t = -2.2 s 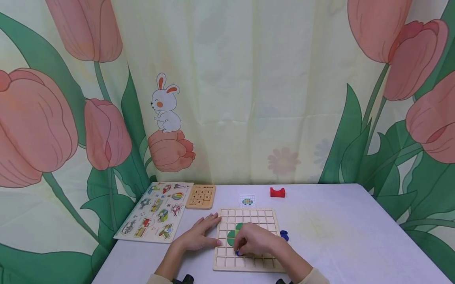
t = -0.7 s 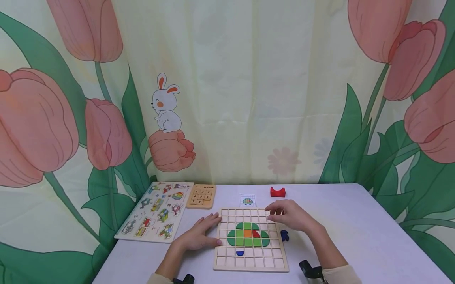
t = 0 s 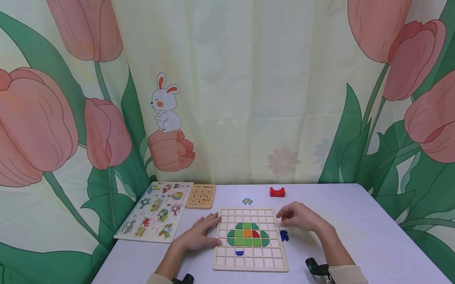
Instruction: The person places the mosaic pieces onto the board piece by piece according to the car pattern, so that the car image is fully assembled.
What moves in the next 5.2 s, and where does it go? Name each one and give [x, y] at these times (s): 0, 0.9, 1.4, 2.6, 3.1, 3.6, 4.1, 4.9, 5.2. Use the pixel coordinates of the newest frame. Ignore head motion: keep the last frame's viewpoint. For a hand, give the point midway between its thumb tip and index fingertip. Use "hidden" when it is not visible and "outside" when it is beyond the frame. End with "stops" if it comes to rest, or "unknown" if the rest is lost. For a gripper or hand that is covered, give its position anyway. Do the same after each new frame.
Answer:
blue semicircle mosaic piece: [284, 232] [282, 232] [282, 232] [277, 221] [264, 222] [254, 230] [244, 235] [239, 248] [239, 251]
right hand: [281, 223] [284, 232] [284, 233] [278, 224] [265, 223] [254, 230] [245, 237] [239, 250] [238, 252]

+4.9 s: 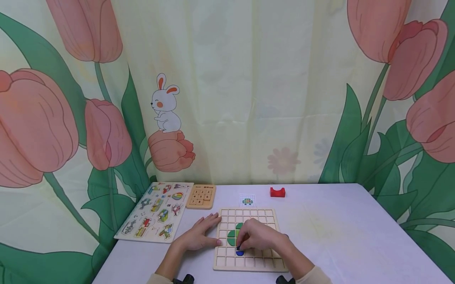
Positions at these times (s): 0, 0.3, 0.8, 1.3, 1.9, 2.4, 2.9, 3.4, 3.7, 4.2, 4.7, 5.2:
blue semicircle mosaic piece: [286, 238] [286, 238] [286, 238] [286, 238] [286, 238] [286, 238] [286, 238] [286, 238] [286, 237] [286, 235] [286, 232] [280, 221]
right hand: [239, 250] [239, 252] [238, 253] [239, 253] [241, 243] [262, 222] [278, 219] [286, 231] [287, 236] [287, 238] [288, 234] [280, 224]

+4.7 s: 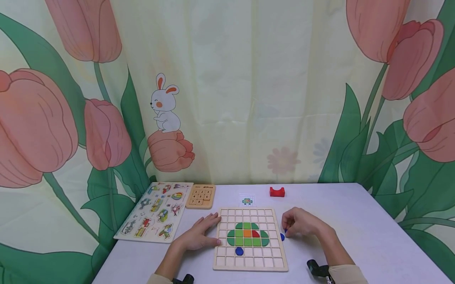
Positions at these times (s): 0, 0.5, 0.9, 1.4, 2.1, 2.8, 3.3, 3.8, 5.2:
blue semicircle mosaic piece: [286, 231] [280, 220] [272, 223] [264, 231] [259, 246] [259, 250] stops
right hand: [287, 233] [280, 223] [272, 223] [264, 231] [259, 247] [259, 252] [258, 252] [259, 253] [274, 222]

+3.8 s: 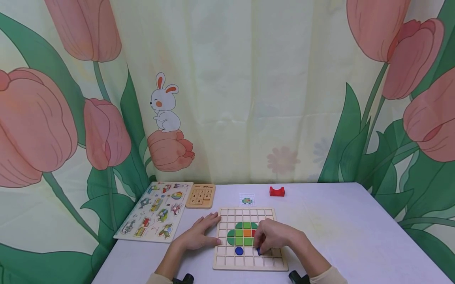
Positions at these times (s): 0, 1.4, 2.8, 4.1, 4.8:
blue semicircle mosaic piece: [282, 237] [282, 237] [282, 235] [282, 232] [276, 224]
right hand: [259, 252] [274, 222] [284, 237] [283, 234] [278, 227]

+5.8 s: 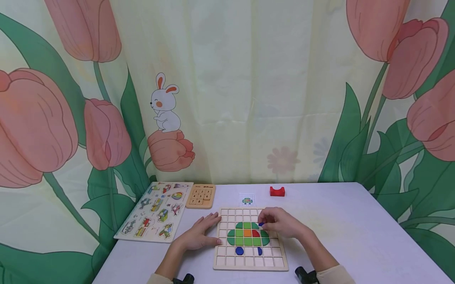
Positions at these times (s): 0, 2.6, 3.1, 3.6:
blue semicircle mosaic piece: [261, 224] [256, 252] stops
right hand: [262, 227] [256, 251] [256, 251] unknown

